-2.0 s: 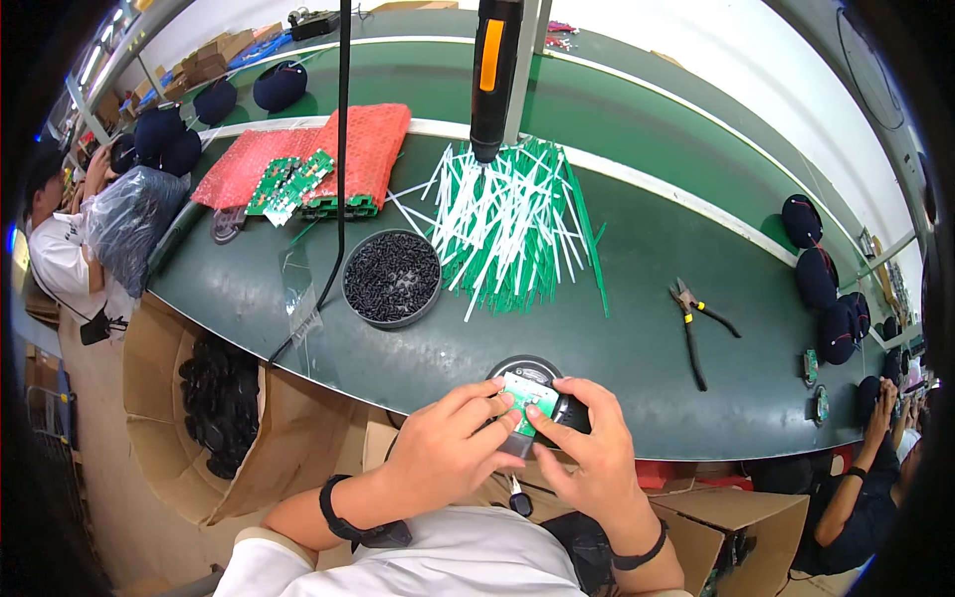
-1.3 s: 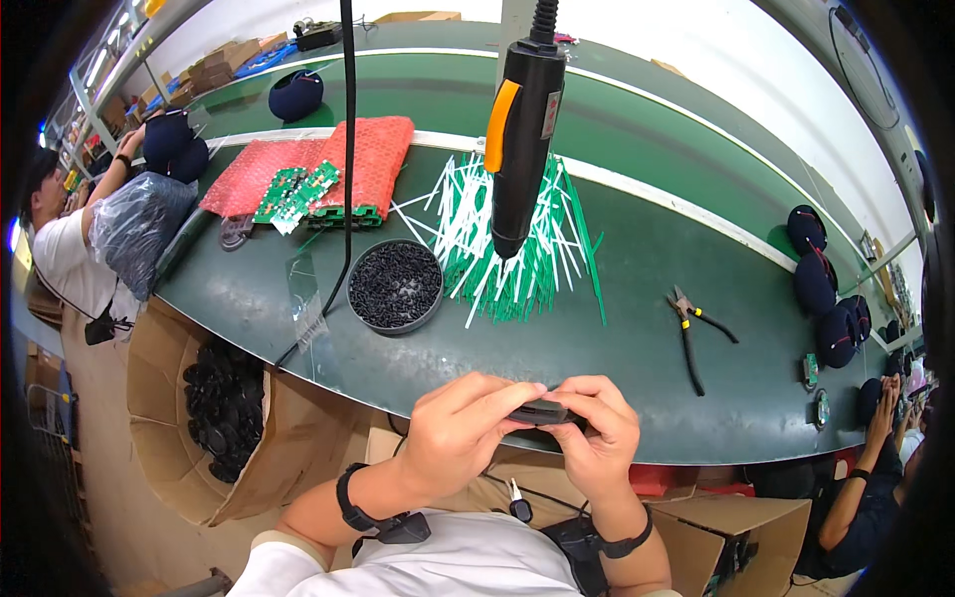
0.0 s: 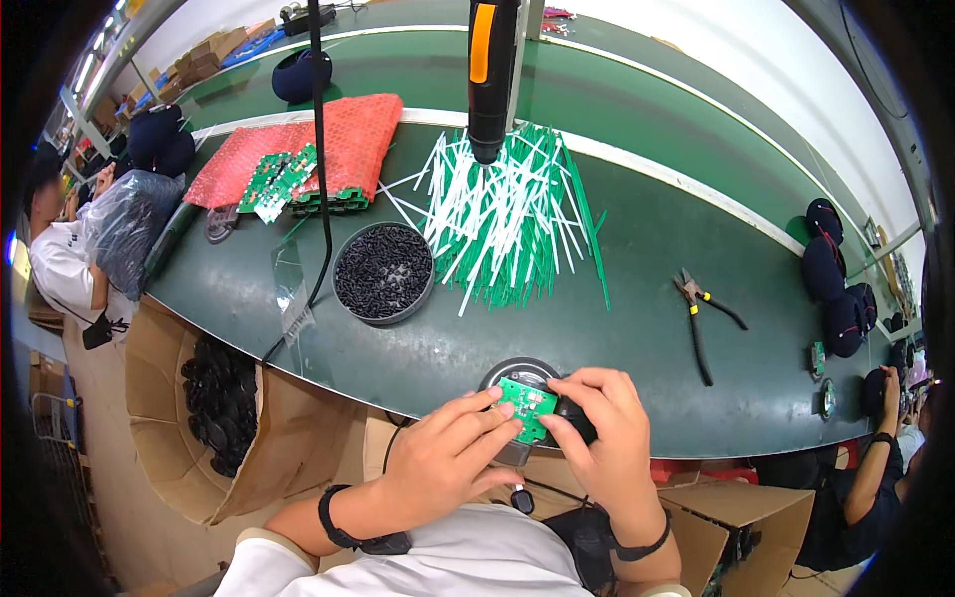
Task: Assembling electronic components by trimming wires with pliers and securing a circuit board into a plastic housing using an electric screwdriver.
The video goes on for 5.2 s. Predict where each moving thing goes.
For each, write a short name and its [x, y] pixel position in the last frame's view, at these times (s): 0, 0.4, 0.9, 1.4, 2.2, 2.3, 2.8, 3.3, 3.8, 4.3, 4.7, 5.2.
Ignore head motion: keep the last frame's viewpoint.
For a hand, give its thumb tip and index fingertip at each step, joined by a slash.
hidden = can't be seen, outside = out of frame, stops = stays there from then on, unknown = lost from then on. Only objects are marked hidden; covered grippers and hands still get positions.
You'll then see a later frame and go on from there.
black and orange electric screwdriver: [491, 67] [491, 67] [491, 67] [491, 67] [491, 67] [491, 67] [609, 234] [632, 293] [639, 308] [629, 305] [620, 311] [616, 335]
left hand: [512, 481]/[513, 424] [509, 481]/[509, 430] [507, 481]/[510, 429] [490, 420]/[491, 387] [391, 266]/[380, 261] [393, 264]/[386, 258] [477, 367]/[477, 354] [507, 382]/[510, 362] [518, 385]/[528, 356] [517, 389]/[530, 354] [525, 398]/[529, 355] [526, 398]/[529, 359]
right hand: [541, 428]/[548, 396] [530, 424]/[543, 395] [527, 428]/[536, 396] [543, 406]/[550, 379] [600, 300]/[607, 254] [542, 208]/[567, 138] [523, 281]/[532, 227] [525, 282]/[552, 232] [538, 296]/[571, 256] [536, 291]/[565, 255] [530, 298]/[563, 262] [519, 326]/[555, 296]

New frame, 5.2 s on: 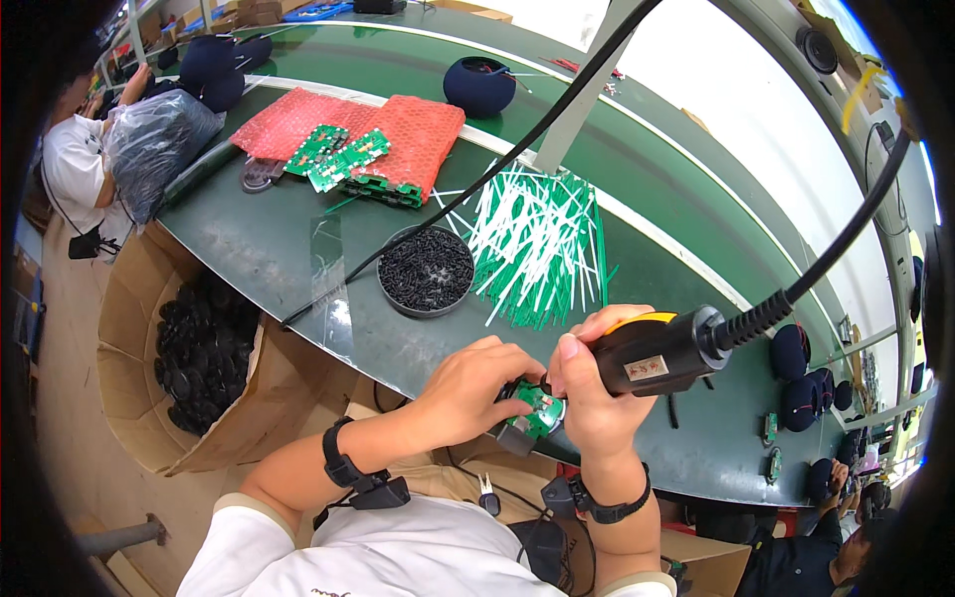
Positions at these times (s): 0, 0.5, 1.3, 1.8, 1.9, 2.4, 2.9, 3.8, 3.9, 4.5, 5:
green circuit board: [537, 410] [537, 411] [528, 416] [668, 294] [684, 282] [712, 245] [738, 270] stops
round black plastic housing: [534, 413] [534, 413] [530, 416] [665, 297] [682, 283] [709, 248] [735, 273] stops
black and orange electric screwdriver: [649, 355] [671, 270] [591, 127] stops
black and yellow cutting pliers: [682, 388] [682, 388] [682, 388] [682, 388] [682, 388] [682, 388] [682, 388] [682, 388] [682, 388] [683, 385] [643, 423]
navy round speaker shell: [479, 85] [479, 85] [479, 85] [479, 85] [479, 85] [479, 85] [548, 79] [598, 395] [574, 397] [599, 379] [605, 378]
white zip tie tail: hidden hidden hidden hidden hidden hidden hidden [675, 398] [664, 385] [662, 388] [680, 375]
left hand: [524, 409]/[536, 375] [523, 409]/[539, 366] [520, 405]/[534, 374] [507, 380]/[514, 372] [508, 381]/[515, 373] [516, 393]/[522, 387] [521, 393]/[525, 385] [521, 387]/[526, 368] [517, 387]/[522, 356] [607, 410]/[636, 376] [600, 406]/[629, 376]
right hand: [555, 342]/[589, 324] [619, 284]/[657, 239] [564, 415]/[572, 398] [684, 311]/[681, 316] [699, 290]/[696, 296] [711, 245]/[713, 250] [574, 148]/[572, 116] [594, 459]/[609, 438] [572, 458]/[583, 439] [670, 396]/[685, 376] [631, 431]/[646, 400]

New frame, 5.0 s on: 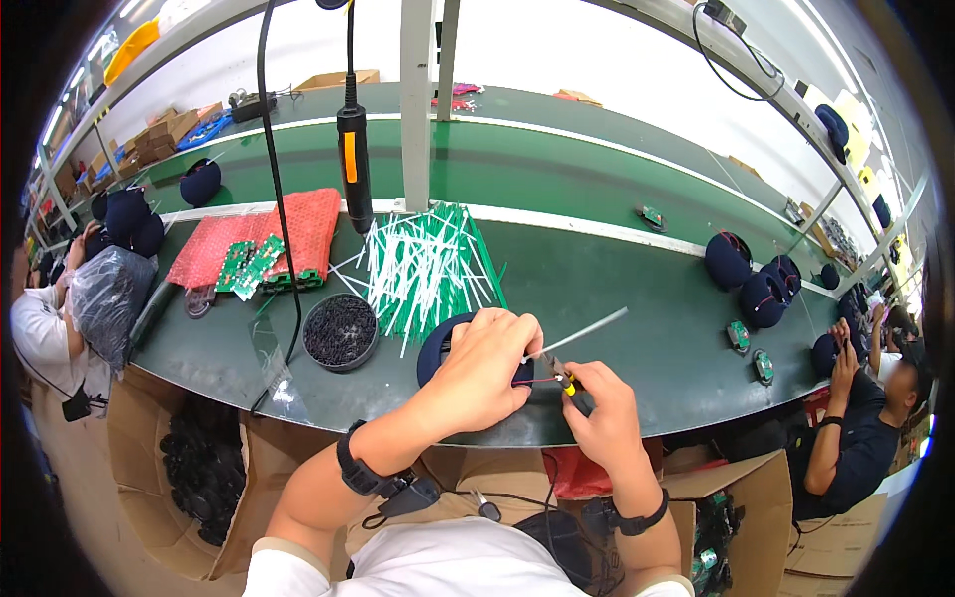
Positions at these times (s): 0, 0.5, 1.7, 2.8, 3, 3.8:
green circuit board: [651, 216] [651, 216] [651, 216] [651, 216] [651, 216] [691, 230]
round black plastic housing: [649, 219] [649, 219] [649, 219] [649, 219] [649, 219] [692, 234]
black and yellow cutting pliers: [569, 387] [561, 389] [587, 367] stops
navy round speaker shell: [460, 358] [459, 357] [462, 369] [599, 184] [601, 179] [642, 185]
left hand: [522, 387]/[531, 351] [521, 387]/[534, 351] [396, 333]/[391, 331] [424, 387]/[423, 379] [417, 391]/[417, 384] [396, 401]/[400, 395]
right hand: [570, 398]/[570, 366] [559, 399]/[555, 369] [492, 427]/[487, 382] [613, 193]/[616, 174] [586, 195]/[587, 184] [677, 232]/[688, 229]

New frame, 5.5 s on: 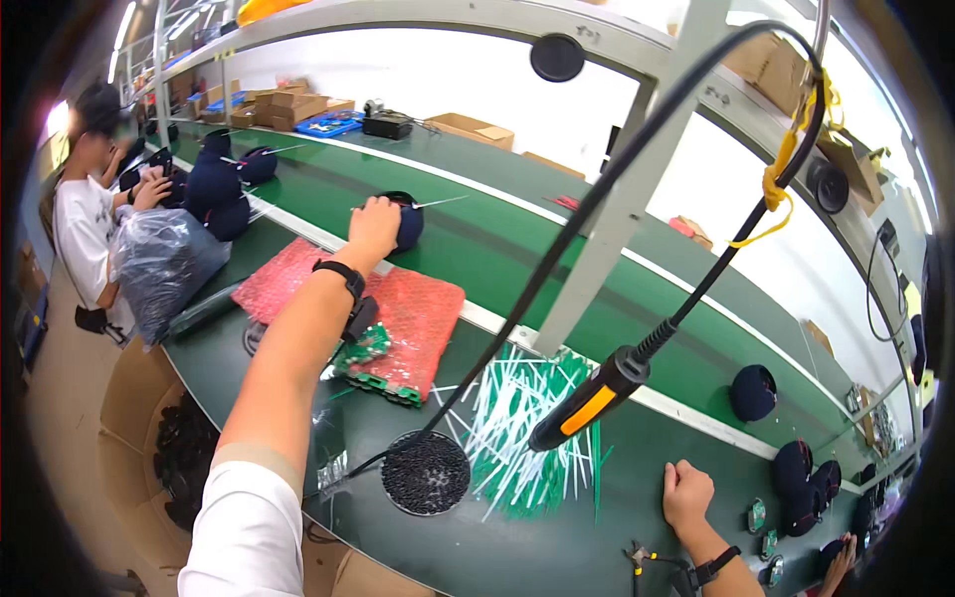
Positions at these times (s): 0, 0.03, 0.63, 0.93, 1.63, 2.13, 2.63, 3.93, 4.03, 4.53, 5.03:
black and yellow cutting pliers: [643, 564] [643, 564] [643, 564] [642, 562] outside [577, 596] outside [677, 398] [663, 429] [654, 464] [654, 464]
navy round speaker shell: [395, 221] [395, 221] [276, 278] [461, 559] [514, 546] [514, 551] [516, 557] hidden hidden hidden hidden
green circuit board: [372, 342] [372, 342] [372, 342] [372, 342] [372, 342] [372, 342] [372, 342] [375, 340] [377, 335] [514, 582] [514, 571]
green circuit board: [346, 357] [346, 357] [346, 357] [346, 357] [346, 357] [346, 357] [346, 357] [345, 349] [348, 346] outside [433, 586]
white zip tie tail: [440, 201] [439, 202] [351, 187] outside [640, 566] [641, 577] [477, 423] hidden hidden hidden hidden
left hand: [393, 241]/[393, 213] [392, 243]/[393, 213] [266, 386]/[229, 318] outside [544, 592]/[579, 570] [562, 593]/[579, 573] [446, 474]/[444, 473] [348, 374]/[342, 332] [348, 371]/[342, 326] outside/[461, 565] [449, 570]/[456, 548]
right hand: [670, 466]/[679, 481] [670, 466]/[679, 481] [661, 485]/[669, 488] [628, 577]/[659, 548] outside/[574, 596] [553, 596]/[570, 582] outside/[551, 585] [665, 402]/[682, 393] [656, 432]/[672, 420] [499, 589]/[514, 556] [502, 567]/[521, 553]

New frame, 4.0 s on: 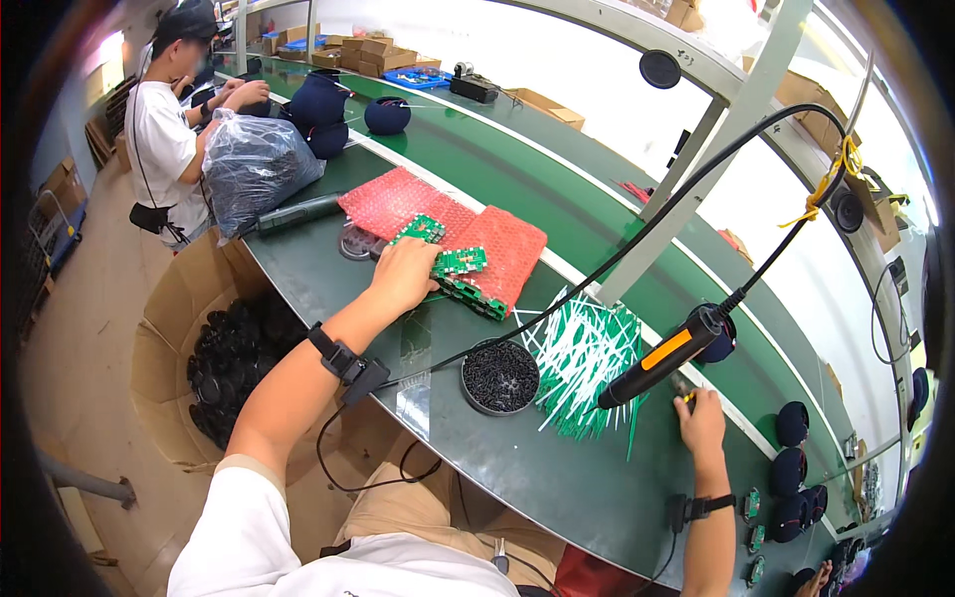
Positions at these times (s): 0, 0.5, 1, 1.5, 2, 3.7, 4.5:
green circuit board: [466, 260] [560, 488] [559, 481] [566, 496] [567, 485] stops
green circuit board: [437, 264] [507, 490] [498, 475] [394, 293] stops
round black plastic housing: [360, 242] [360, 242] [360, 242] [365, 244] [348, 265] [551, 491] [568, 498]
left hand: [432, 287]/[437, 245] [499, 502]/[521, 462] [504, 471]/[513, 450] [391, 262]/[378, 249] [338, 251]/[339, 262] [528, 527]/[549, 466] [537, 512]/[554, 480]
right hand: [680, 401]/[696, 393] [542, 499]/[560, 469] [547, 479]/[565, 469] [554, 493]/[566, 484] [563, 490]/[589, 462] [584, 495]/[594, 477] [560, 510]/[572, 487]

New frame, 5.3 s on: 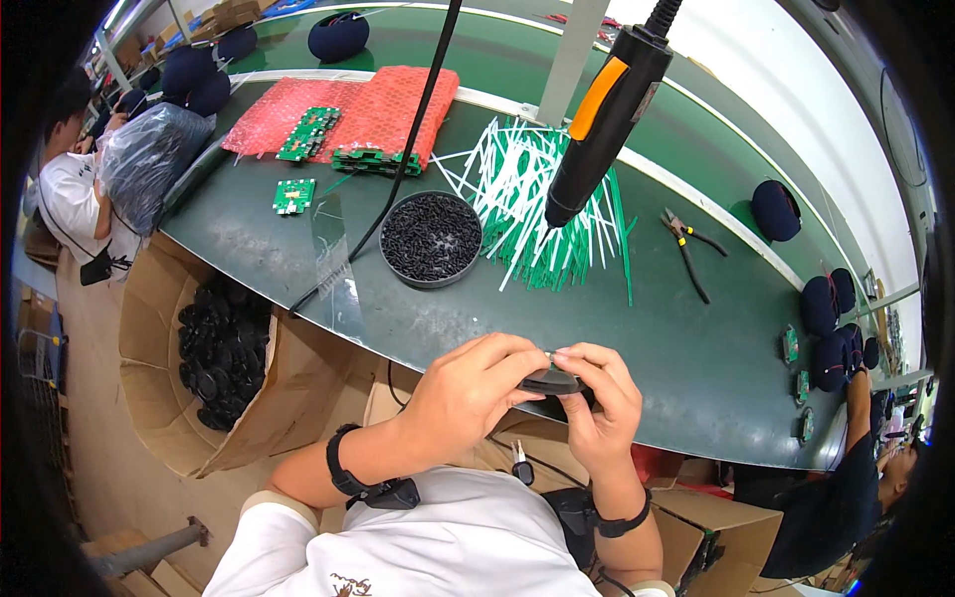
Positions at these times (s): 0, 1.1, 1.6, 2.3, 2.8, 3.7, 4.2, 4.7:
green circuit board: [549, 361] [552, 369] [537, 353] [532, 375] [530, 374] [543, 352] [532, 368] [530, 378]
round black plastic housing: [549, 379] [551, 389] [538, 368] [534, 367] [533, 367] [541, 361] [533, 363] [532, 365]
left hand: [532, 395]/[542, 355] [532, 396]/[546, 365] [519, 371]/[535, 349] [512, 437]/[521, 382] [506, 429]/[522, 381] [526, 388]/[537, 354] [509, 432]/[525, 379] [507, 426]/[523, 391]
right hand: [557, 385]/[559, 357] [562, 388]/[561, 369] [563, 387]/[559, 365] [542, 389]/[561, 368] [540, 406]/[562, 368] [568, 379]/[573, 355] [552, 390]/[561, 360] [545, 402]/[557, 375]

